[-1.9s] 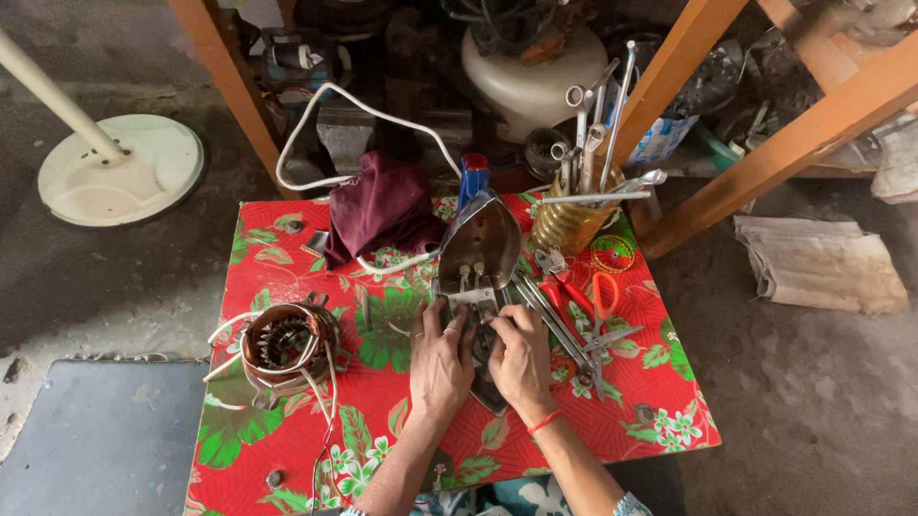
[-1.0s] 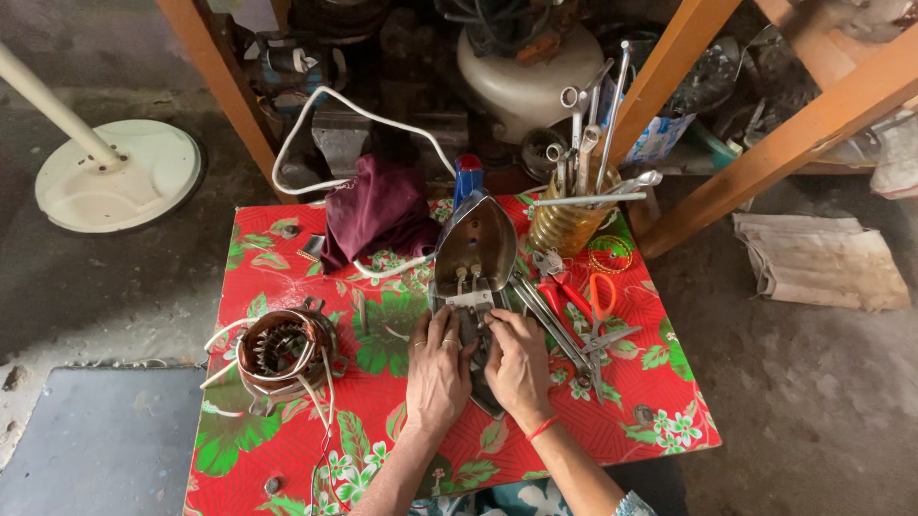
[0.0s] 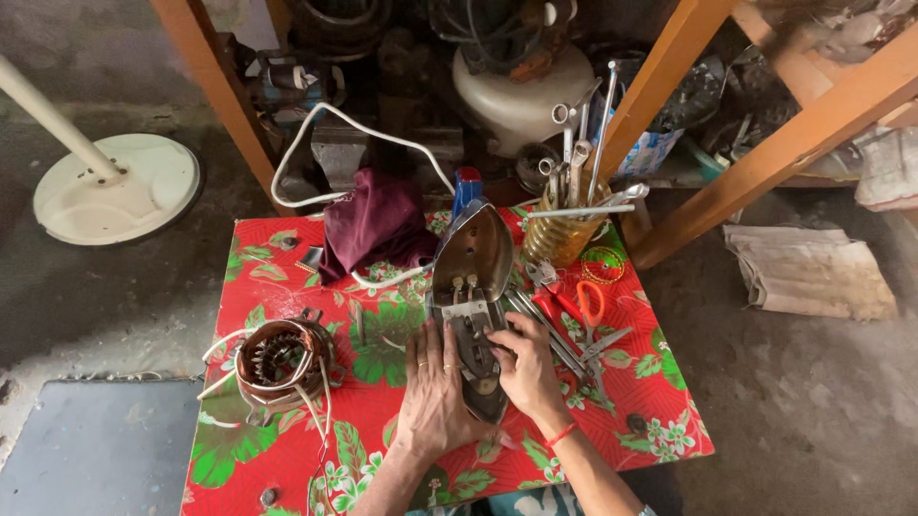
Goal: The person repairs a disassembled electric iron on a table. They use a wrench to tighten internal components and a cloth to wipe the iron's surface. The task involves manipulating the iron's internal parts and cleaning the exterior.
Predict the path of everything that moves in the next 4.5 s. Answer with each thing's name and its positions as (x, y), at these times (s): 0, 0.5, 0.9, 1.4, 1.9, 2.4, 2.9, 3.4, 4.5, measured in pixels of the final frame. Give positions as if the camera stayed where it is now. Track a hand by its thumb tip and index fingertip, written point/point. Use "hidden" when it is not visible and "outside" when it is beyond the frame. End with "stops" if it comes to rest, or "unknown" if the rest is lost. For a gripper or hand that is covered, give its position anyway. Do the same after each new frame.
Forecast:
small metal washer: hidden hidden hidden (541, 357) (504, 321) (465, 311) stops
left hand: (508, 437)/(441, 320) (506, 428)/(444, 326) (512, 421)/(449, 324) stops
right hand: (498, 354)/(491, 333) (490, 347)/(484, 329) (541, 311)/(525, 294) (540, 364)/(534, 332) (507, 318)/(508, 307) (474, 307)/(472, 303) stops

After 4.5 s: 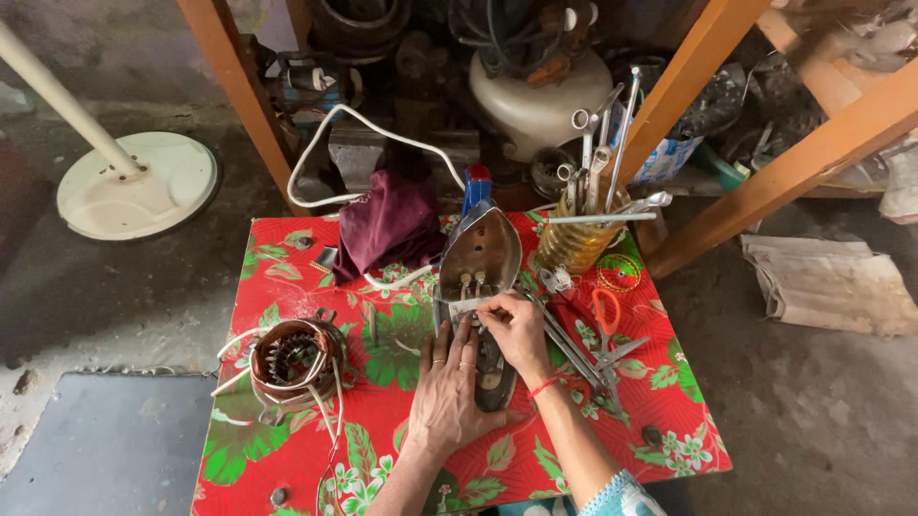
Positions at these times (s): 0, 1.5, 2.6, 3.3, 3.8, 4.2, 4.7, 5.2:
round copper-colored washer: hidden (525, 378) (483, 352) stops
right hand: (479, 314)/(483, 310) (526, 379)/(541, 374) (489, 363)/(491, 338) (508, 349)/(497, 322) (505, 356)/(497, 326) (509, 344)/(497, 323) (540, 358)/(536, 335) (539, 364)/(533, 339)

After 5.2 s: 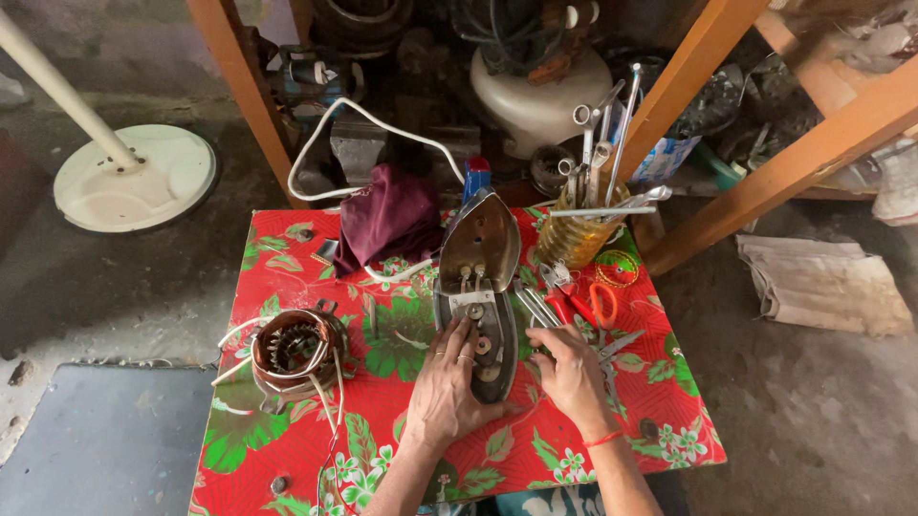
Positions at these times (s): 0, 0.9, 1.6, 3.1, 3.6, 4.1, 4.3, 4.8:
small metal nut: (539, 348) (521, 344) (491, 317) (493, 316) stops
left hand: (517, 410)/(468, 323) (518, 409)/(466, 323) (520, 413)/(473, 325) (519, 254)/(490, 210) (488, 248)/(492, 228) (488, 262)/(496, 240) (485, 271)/(493, 239) (437, 294)/(443, 260)
right hand: (538, 356)/(532, 332) (527, 342)/(527, 337) (501, 320)/(493, 311) (503, 322)/(497, 316) stops

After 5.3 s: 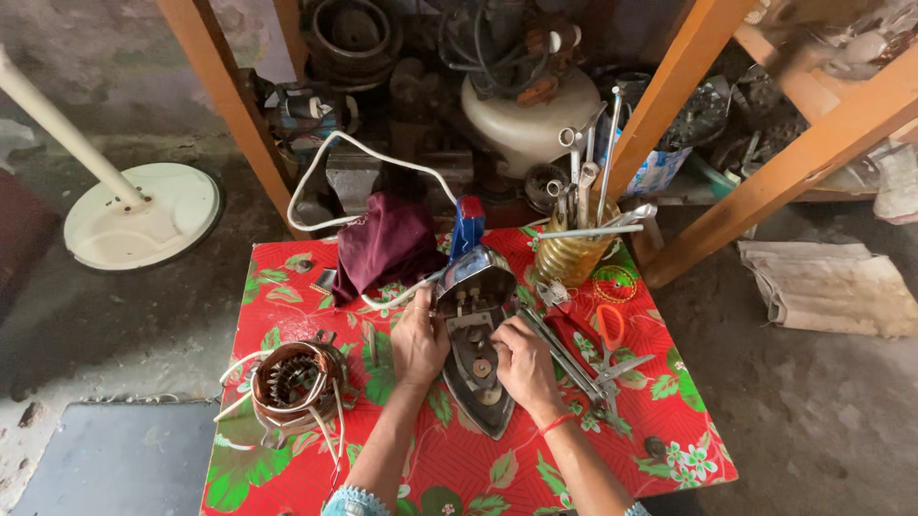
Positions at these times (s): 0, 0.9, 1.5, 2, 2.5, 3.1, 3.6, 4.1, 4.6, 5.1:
small metal nut: (492, 338) (490, 339) (490, 337) (491, 338) (477, 328) stops
right hand: (502, 344)/(496, 339) (501, 345)/(494, 339) (500, 344)/(494, 337) (498, 340)/(494, 336) (482, 332)/(481, 323) (476, 333)/(471, 315) stops

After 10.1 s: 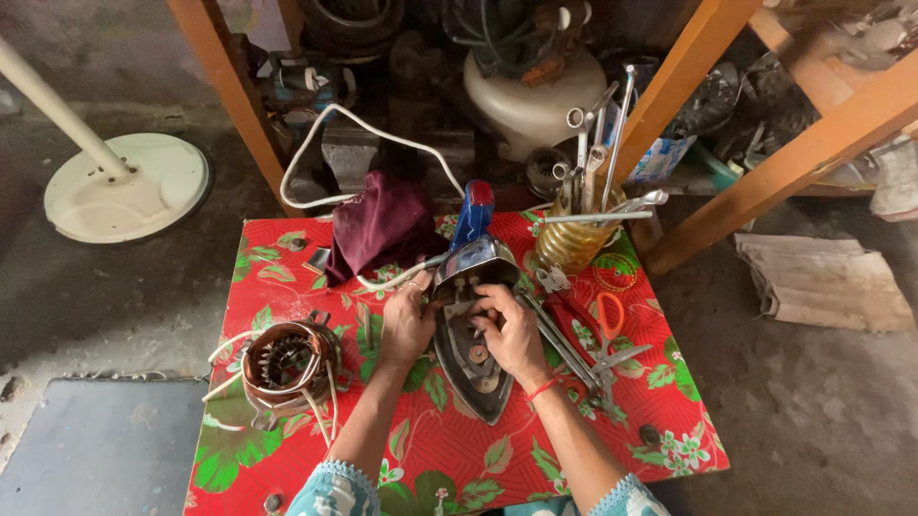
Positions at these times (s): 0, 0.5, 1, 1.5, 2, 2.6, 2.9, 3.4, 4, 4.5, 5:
small metal nut: hidden hidden hidden hidden hidden hidden (537, 363) (526, 361) (474, 351) stops
right hand: (476, 321)/(478, 290) (476, 321)/(479, 292) (476, 319)/(479, 292) (473, 320)/(478, 294) (473, 322)/(477, 296) (487, 317)/(485, 301) (542, 370)/(542, 357) (533, 360)/(530, 352) (478, 350)/(478, 346) stops

